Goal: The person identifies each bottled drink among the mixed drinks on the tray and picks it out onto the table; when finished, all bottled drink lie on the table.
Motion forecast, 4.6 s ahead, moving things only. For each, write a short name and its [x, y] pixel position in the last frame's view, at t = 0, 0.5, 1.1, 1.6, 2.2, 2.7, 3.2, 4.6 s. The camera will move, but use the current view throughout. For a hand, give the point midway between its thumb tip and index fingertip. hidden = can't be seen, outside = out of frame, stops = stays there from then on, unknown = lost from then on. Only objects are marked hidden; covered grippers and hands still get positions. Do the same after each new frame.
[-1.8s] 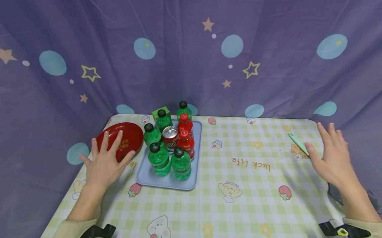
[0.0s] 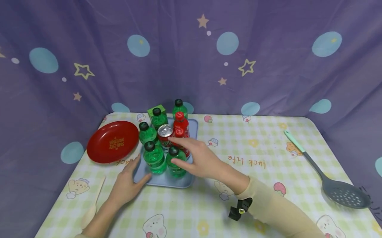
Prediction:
green soda bottle with black cap: [176, 164] [176, 164] [191, 152] [209, 122] [206, 115] [208, 116] stops
right hand: [165, 151] [165, 153] [184, 138] [202, 108] [200, 101] [203, 103] [203, 103] [175, 133]

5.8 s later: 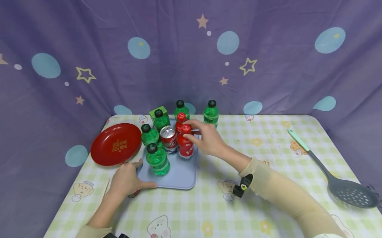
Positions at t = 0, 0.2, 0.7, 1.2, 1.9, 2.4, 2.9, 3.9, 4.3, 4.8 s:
red drink bottle with red cap: [186, 142] [190, 137] [214, 121] [231, 114] [235, 113] [235, 114] [234, 116] [236, 119] stops
right hand: [179, 130] [185, 125] [209, 107] [227, 100] [233, 100] [232, 102] [231, 104] [224, 96] [210, 97] [189, 106]

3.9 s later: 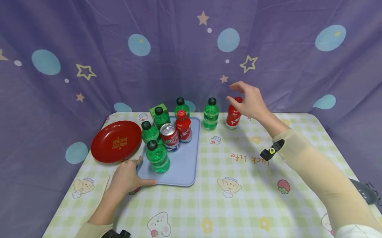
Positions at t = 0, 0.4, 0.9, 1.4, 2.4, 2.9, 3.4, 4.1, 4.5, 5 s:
red drink bottle with red cap: [183, 126] [183, 126] [183, 126] [183, 126] [184, 128] [191, 124] [208, 117] [231, 112] [248, 108] [257, 108]
right hand: [224, 94] [210, 95] [189, 103] [177, 112] [175, 115] [184, 111] [202, 103] [227, 93] [245, 90] [256, 91]

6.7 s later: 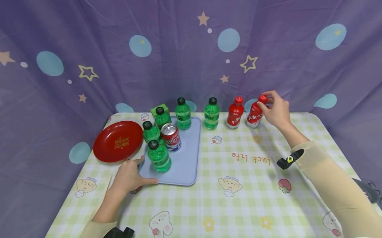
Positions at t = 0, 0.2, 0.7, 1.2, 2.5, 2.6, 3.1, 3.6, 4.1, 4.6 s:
right hand: [257, 99] [257, 100] [257, 100] [253, 94] [180, 124] [176, 128] [165, 138] [155, 147] [150, 151] [150, 153]

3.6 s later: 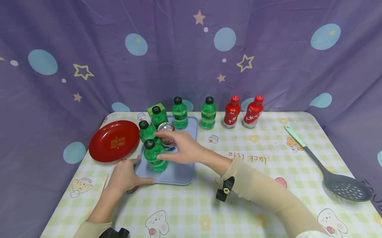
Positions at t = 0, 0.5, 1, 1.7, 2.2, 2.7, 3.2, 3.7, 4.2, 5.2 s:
green soda bottle with black cap: [155, 156] [155, 156] [155, 155] [167, 147] [193, 136] [217, 130] [242, 128] [264, 122] [274, 116] [277, 113]
right hand: [151, 146] [146, 151] [146, 152] [159, 143] [185, 133] [210, 127] [236, 125] [259, 117] [270, 110] [274, 106]

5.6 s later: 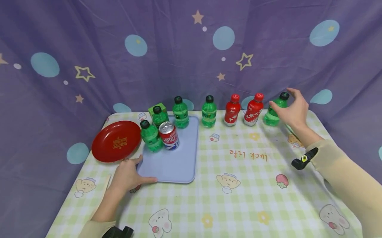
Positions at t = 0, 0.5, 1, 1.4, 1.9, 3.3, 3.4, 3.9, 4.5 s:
green soda bottle with black cap: [180, 112] [180, 112] [180, 112] [180, 112] [180, 112] [187, 112] [189, 113] [201, 120] [210, 126]
right hand: [275, 94] [243, 75] [191, 80] [172, 92] [170, 98] [180, 109] [182, 110] [194, 114] [202, 121]

